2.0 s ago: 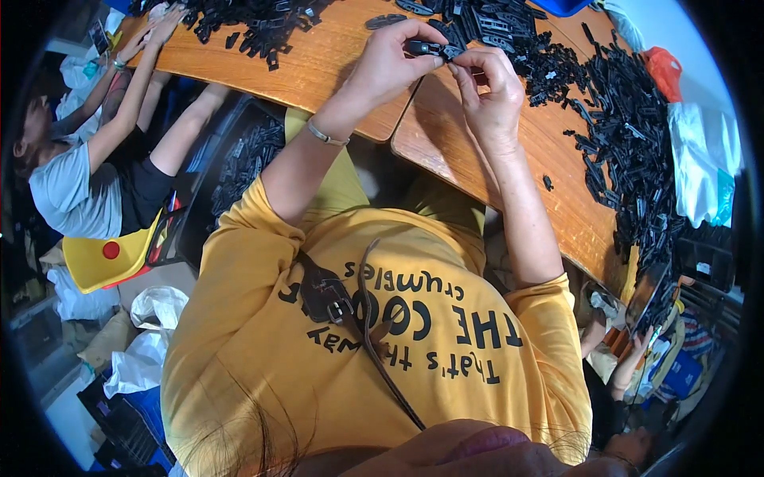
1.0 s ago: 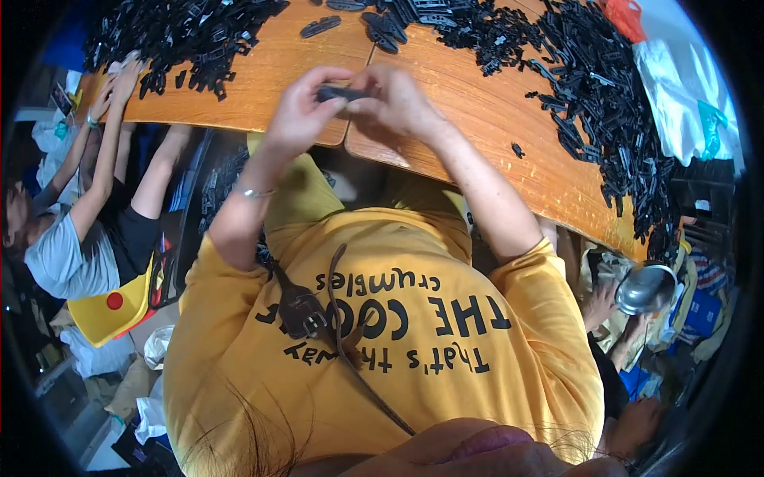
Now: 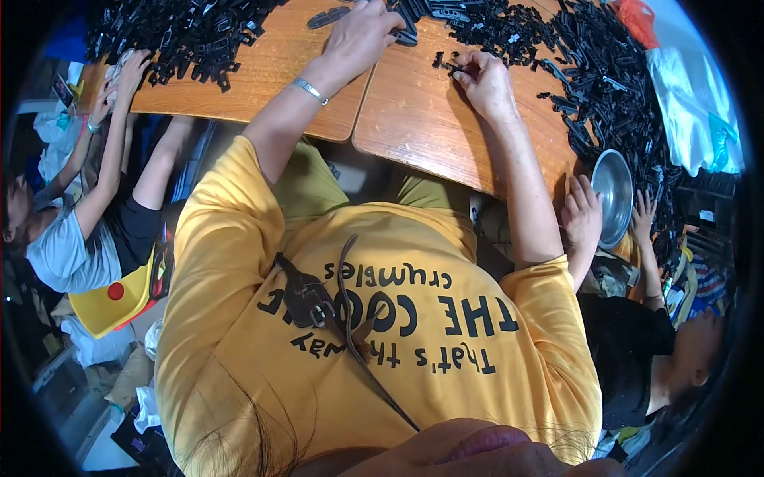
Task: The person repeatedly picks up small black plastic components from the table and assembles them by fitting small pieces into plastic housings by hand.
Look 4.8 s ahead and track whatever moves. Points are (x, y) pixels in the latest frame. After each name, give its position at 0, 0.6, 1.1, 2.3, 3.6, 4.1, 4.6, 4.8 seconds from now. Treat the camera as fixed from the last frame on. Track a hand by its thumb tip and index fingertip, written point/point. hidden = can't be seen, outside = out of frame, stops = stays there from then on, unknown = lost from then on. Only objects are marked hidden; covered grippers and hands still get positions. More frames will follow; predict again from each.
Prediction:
black oblong plastic housing: hidden (406, 47) (413, 46) (390, 90) hidden hidden hidden hidden
black oblong plastic housing: hidden hidden hidden hidden hidden (385, 37) (386, 48) (397, 47)
small black plastic insert: (456, 68) (433, 54) (428, 52) hidden hidden hidden hidden hidden
small black plastic insert: hidden hidden hidden hidden (441, 84) (406, 44) (408, 58) (420, 44)
left hand: (395, 39)/(397, 27) (400, 45)/(400, 45) (401, 39)/(412, 38) (397, 97)/(404, 75) (379, 25)/(382, 13) (392, 49)/(394, 31) (397, 62)/(402, 42) (395, 50)/(398, 42)
right hand: (457, 73)/(463, 64) (437, 64)/(447, 60) (437, 63)/(443, 61) (401, 104)/(415, 88) (441, 89)/(448, 81) (409, 51)/(421, 46) (413, 54)/(414, 50) (423, 47)/(430, 45)

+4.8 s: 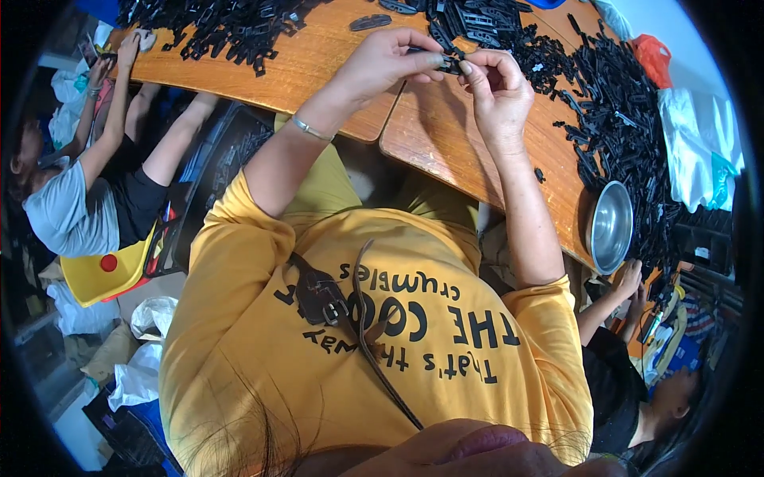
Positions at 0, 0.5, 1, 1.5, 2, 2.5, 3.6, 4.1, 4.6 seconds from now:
black oblong plastic housing: (437, 61) (429, 69) (427, 67) (408, 72) (252, 105) hidden hidden hidden hidden
black oblong plastic housing: (370, 21) (370, 21) (370, 21) (370, 21) (370, 21) (370, 21) (399, 58) (376, 87) hidden
small black plastic insert: (458, 61) (456, 54) (437, 69) hidden hidden hidden hidden hidden hidden
small black plastic insert: (469, 75) (469, 75) (469, 75) (469, 75) (469, 75) (465, 72) (414, 62) hidden hidden
left hand: (435, 63)/(437, 56) (426, 71)/(439, 59) (426, 75)/(432, 58) (417, 86)/(419, 61) (261, 114)/(264, 95) (361, 24)/(355, 7) (410, 69)/(415, 53) (376, 96)/(386, 74) (397, 51)/(409, 38)
right hand: (461, 64)/(467, 64) (457, 61)/(464, 58) (439, 74)/(447, 72) (405, 97)/(425, 83) (398, 91)/(407, 84) (467, 79)/(476, 74) (427, 68)/(426, 62) (378, 105)/(391, 95) (491, 91)/(494, 79)

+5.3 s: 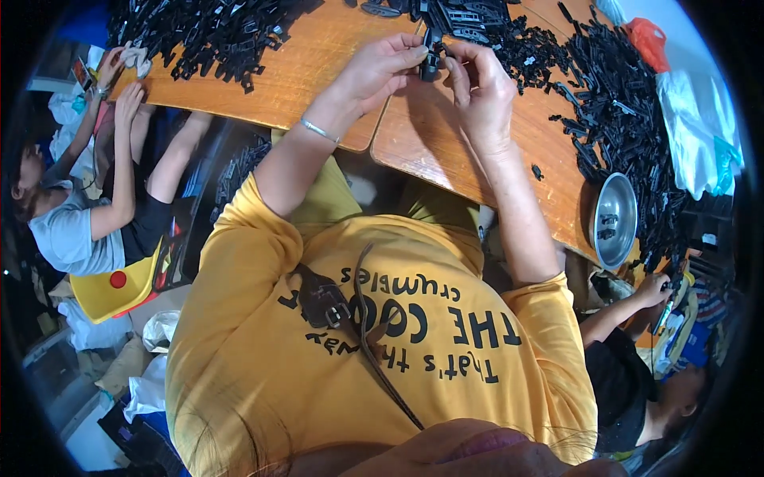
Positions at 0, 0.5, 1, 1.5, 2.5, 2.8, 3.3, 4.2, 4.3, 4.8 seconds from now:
black oblong plastic housing: (430, 55) (425, 59) (424, 65) (416, 70) hidden hidden hidden hidden hidden hidden
black oblong plastic housing: hidden hidden hidden hidden (377, 10) (386, 15) (395, 51) (407, 60) (404, 59) (394, 76)
small black plastic insert: hidden hidden hidden hidden (516, 83) (501, 105) (443, 86) (417, 58) (417, 60) hidden
left hand: (420, 50)/(432, 45) (414, 52)/(427, 47) (420, 66)/(425, 46) (422, 83)/(426, 63) (338, 46)/(340, 34) (378, 14)/(378, 7) (385, 52)/(395, 49) (406, 66)/(408, 39) (400, 62)/(406, 39) (397, 52)/(412, 59)
right hand: (447, 62)/(453, 53) (440, 68)/(448, 66) (434, 71)/(441, 71) (408, 94)/(429, 83) (518, 92)/(526, 91) (506, 111)/(505, 100) (440, 96)/(453, 87) (419, 67)/(429, 64) (418, 71)/(428, 66) (422, 80)/(418, 75)

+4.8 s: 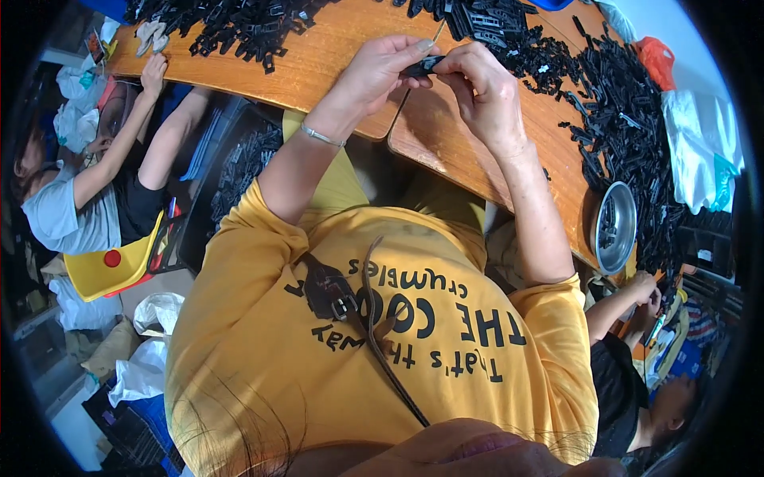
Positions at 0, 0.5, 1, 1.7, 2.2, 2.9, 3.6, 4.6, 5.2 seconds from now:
black oblong plastic housing: (423, 67) (418, 85) hidden hidden hidden hidden hidden hidden hidden
black oblong plastic housing: hidden hidden hidden (415, 11) (436, 32) (430, 49) (382, 90) hidden hidden
small black plastic insert: (506, 83) (506, 83) (506, 85) (457, 83) (450, 36) hidden hidden hidden hidden
left hand: (425, 45)/(438, 54) (420, 93)/(426, 76) (267, 123)/(270, 113) (412, 17)/(401, 14) (430, 39)/(437, 22) (427, 29)/(441, 37) (377, 96)/(383, 73) (372, 62)/(372, 42) (378, 49)/(368, 40)
right hand: (447, 74)/(446, 69) (430, 97)/(435, 85) (506, 87)/(510, 79) (466, 90)/(465, 80) (453, 43)/(462, 42) (455, 55)/(457, 52) (386, 105)/(395, 92) (504, 61)/(503, 50) (479, 70)/(483, 65)

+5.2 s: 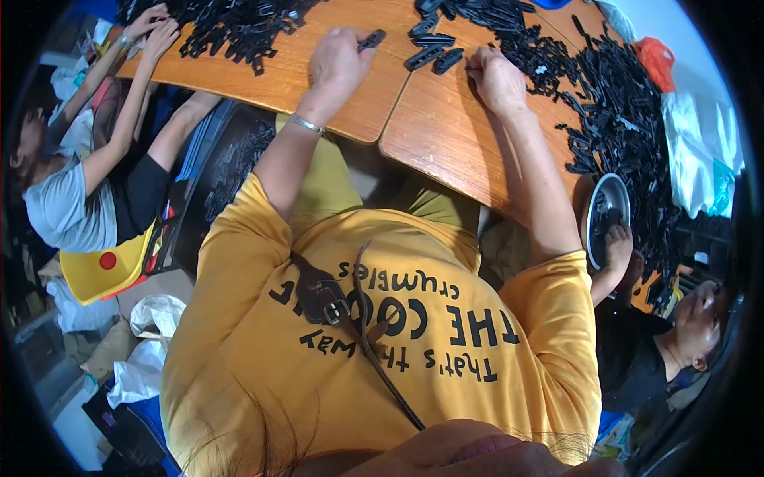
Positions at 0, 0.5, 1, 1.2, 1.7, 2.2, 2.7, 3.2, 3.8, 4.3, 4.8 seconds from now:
black oblong plastic housing: (370, 42) (382, 43) (403, 51) (402, 51) (396, 72) (384, 87) hidden hidden hidden hidden hidden
black oblong plastic housing: (448, 61) (448, 61) (448, 61) (448, 61) (448, 61) (448, 61) (448, 61) (459, 60) (454, 73) (449, 76) (440, 82)
small black plastic insert: (470, 67) (443, 52) (425, 48) (418, 54) hidden hidden hidden hidden hidden hidden hidden
small black plastic insert: hidden hidden hidden hidden hidden hidden (485, 78) (474, 86) (476, 92) (463, 83) hidden
left hand: (371, 48)/(360, 39) (383, 52)/(377, 40) (409, 63)/(410, 41) (409, 64)/(412, 42) (406, 83)/(411, 65) (381, 96)/(386, 83) (315, 92)/(313, 84) (457, 62)/(449, 56) (446, 79)/(446, 64) (454, 86)/(459, 69) (446, 94)/(449, 81)
right hand: (474, 70)/(479, 65) (452, 58)/(452, 47) (433, 57)/(437, 50) (426, 63)/(431, 56) (424, 78)/(423, 73) (385, 102)/(400, 85) (483, 74)/(491, 79) (476, 89)/(482, 84) (472, 95)/(485, 99) (467, 87)/(474, 82) (460, 98)/(464, 91)

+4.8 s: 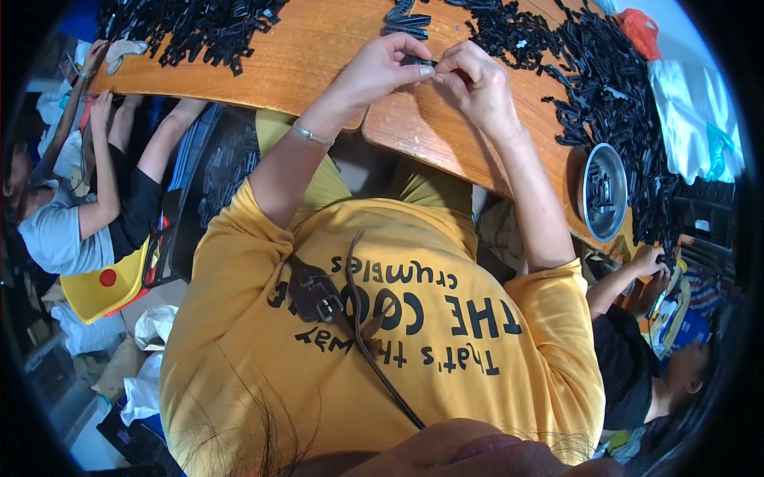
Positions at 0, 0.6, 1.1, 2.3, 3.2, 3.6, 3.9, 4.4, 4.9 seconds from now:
black oblong plastic housing: (418, 63) (280, 114) hidden hidden hidden hidden hidden hidden hidden
black oblong plastic housing: (408, 32) (408, 32) (411, 30) (424, 35) (416, 70) (306, 102) hidden hidden hidden
black oblong plastic housing: (409, 20) (409, 20) (409, 20) (409, 20) (409, 20) (409, 20) (409, 20) (417, 23) (436, 49)
small black plastic insert: hidden hidden (476, 68) (434, 42) hidden hidden hidden hidden hidden
small black plastic insert: hidden hidden hidden hidden hidden hidden (477, 36) (466, 53) (459, 56)
left hand: (425, 73)/(427, 61) (280, 118)/(286, 102) (400, 35)/(402, 21) (407, 35)/(420, 31) (416, 78)/(420, 61) (293, 115)/(300, 97) (306, 79)/(303, 67) (414, 26)/(407, 19) (425, 50)/(423, 39)
right hand: (440, 76)/(443, 69) (427, 80)/(431, 70) (481, 71)/(482, 63) (438, 54)/(444, 49) (421, 80)/(432, 69) (405, 83)/(410, 78) (493, 43)/(484, 33) (478, 57)/(480, 50) (460, 59)/(466, 60)

